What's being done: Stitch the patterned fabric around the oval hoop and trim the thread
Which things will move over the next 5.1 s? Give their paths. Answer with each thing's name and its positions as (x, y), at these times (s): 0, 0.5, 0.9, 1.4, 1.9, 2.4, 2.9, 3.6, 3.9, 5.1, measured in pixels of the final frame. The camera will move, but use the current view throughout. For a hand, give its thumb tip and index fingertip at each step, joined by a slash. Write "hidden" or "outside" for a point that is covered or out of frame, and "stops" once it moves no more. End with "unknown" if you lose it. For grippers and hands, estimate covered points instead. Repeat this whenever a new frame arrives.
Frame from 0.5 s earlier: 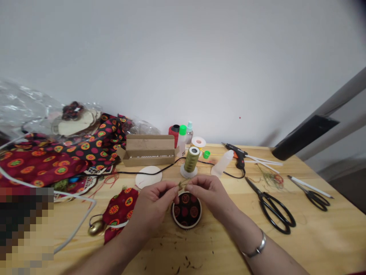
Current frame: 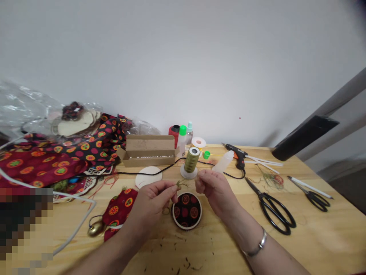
olive green thread: (179, 184) (177, 183) (177, 183) (177, 182) (178, 183) (188, 203) (187, 198) (180, 185) stops
left hand: (180, 186)/(179, 197) (178, 184)/(176, 193) (178, 184)/(176, 191) (177, 185)/(176, 195) (178, 185)/(177, 196) (187, 206)/(191, 218) (186, 199)/(183, 213) (178, 185)/(178, 195) (179, 185)/(179, 194) (175, 185)/(177, 194)
right hand: (199, 175)/(202, 184) (207, 172)/(203, 177) (187, 191)/(188, 190) (187, 193)/(187, 196) (188, 192)/(186, 197) (189, 193)/(186, 199) (183, 194)/(186, 198) (182, 191)/(187, 200) (181, 194)/(186, 200) (178, 197)/(181, 206)

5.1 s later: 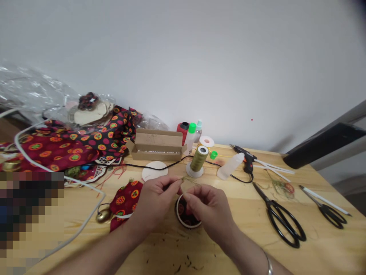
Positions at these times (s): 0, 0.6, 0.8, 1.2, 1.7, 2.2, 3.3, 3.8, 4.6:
olive green thread: (184, 180) (197, 203) (198, 203) (194, 193) (190, 185) (190, 185) (186, 182) (188, 185) (189, 189)
left hand: (182, 182)/(183, 191) (193, 203)/(195, 218) (195, 204)/(196, 217) (191, 195)/(190, 210) (185, 183)/(183, 197) (186, 184)/(184, 195) (185, 180)/(186, 187) (187, 184)/(187, 191) (188, 189)/(191, 196)
right hand: (185, 194)/(187, 204) (198, 186)/(199, 191) (197, 184)/(200, 189) (192, 187)/(196, 192) (191, 194)/(196, 203) (188, 197)/(193, 206) (185, 203)/(190, 213) (209, 174)/(205, 178) (196, 185)/(194, 194)

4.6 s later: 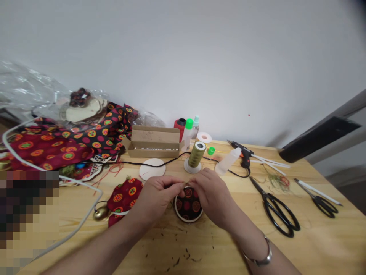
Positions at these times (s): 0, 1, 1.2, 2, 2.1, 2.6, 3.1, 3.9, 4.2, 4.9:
olive green thread: (186, 184) (186, 182) (187, 185) (191, 196) (191, 198) (195, 197) (195, 196) (188, 183) (189, 183) (194, 191)
left hand: (185, 184)/(188, 191) (187, 183)/(190, 179) (188, 184)/(191, 179) (191, 192)/(193, 201) (192, 195)/(196, 204) (194, 199)/(195, 211) (194, 193)/(196, 202) (187, 185)/(191, 190) (187, 187)/(192, 188) (190, 189)/(196, 193)
right hand: (194, 180)/(192, 190) (185, 197)/(177, 196) (185, 195)/(177, 197) (189, 186)/(186, 194) (187, 186)/(189, 190) (190, 187)/(191, 188) (191, 183)/(192, 185) (193, 186)/(191, 192) (193, 185)/(192, 189) (192, 193)/(185, 198)

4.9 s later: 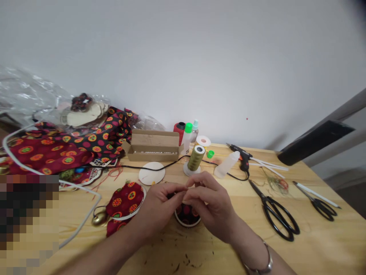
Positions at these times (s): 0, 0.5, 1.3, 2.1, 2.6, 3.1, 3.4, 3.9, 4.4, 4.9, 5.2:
olive green thread: (194, 195) (199, 202) (191, 191) (191, 191) (192, 195) (188, 187) stops
left hand: (190, 192)/(196, 197) (197, 204)/(201, 207) (190, 193)/(197, 195) (188, 189)/(189, 179) (186, 192)/(192, 192) (189, 189)/(190, 193) (188, 187)/(186, 187) (188, 187)/(187, 190) (190, 188)/(190, 192) (190, 188)/(189, 192) (190, 189)/(191, 186)
right hand: (192, 197)/(185, 202) (192, 193)/(194, 193) (189, 185)/(192, 190) (189, 185)/(193, 191) (190, 186)/(192, 193) (189, 185)/(190, 192) (197, 175)/(196, 174) (189, 187)/(186, 187) (189, 188)/(187, 193) stops

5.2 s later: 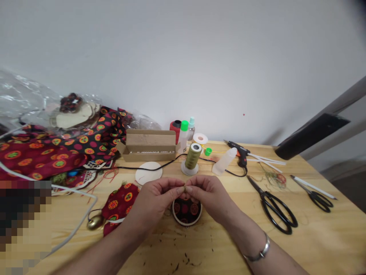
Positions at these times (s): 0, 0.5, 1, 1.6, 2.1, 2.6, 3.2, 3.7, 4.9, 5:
left hand: (187, 188)/(188, 186) (186, 190)/(187, 198) (181, 184)/(180, 188) (182, 183)/(180, 186) (184, 185)/(183, 186) (184, 184)/(182, 187) (181, 183)/(179, 187) (183, 184)/(180, 189) (186, 184)/(185, 183) (185, 184)/(186, 183)
right hand: (184, 188)/(184, 193) (187, 188)/(186, 192) (192, 184)/(187, 187) (189, 187)/(184, 189) (188, 193)/(183, 192) (188, 188)/(185, 193) (185, 188)/(185, 187) (187, 190)/(184, 191) (189, 183)/(186, 185) (190, 182)/(186, 186)

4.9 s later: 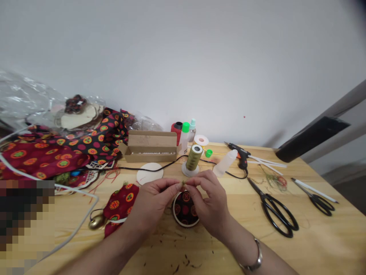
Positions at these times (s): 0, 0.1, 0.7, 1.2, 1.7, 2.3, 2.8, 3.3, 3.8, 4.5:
left hand: (187, 185)/(186, 184) (186, 185)/(186, 184) (185, 184)/(186, 188) (184, 185)/(186, 184) (185, 185)/(185, 192) (185, 186)/(187, 194) (184, 186)/(187, 191) (183, 184)/(183, 189) (183, 185)/(184, 189) (185, 186)/(186, 190)

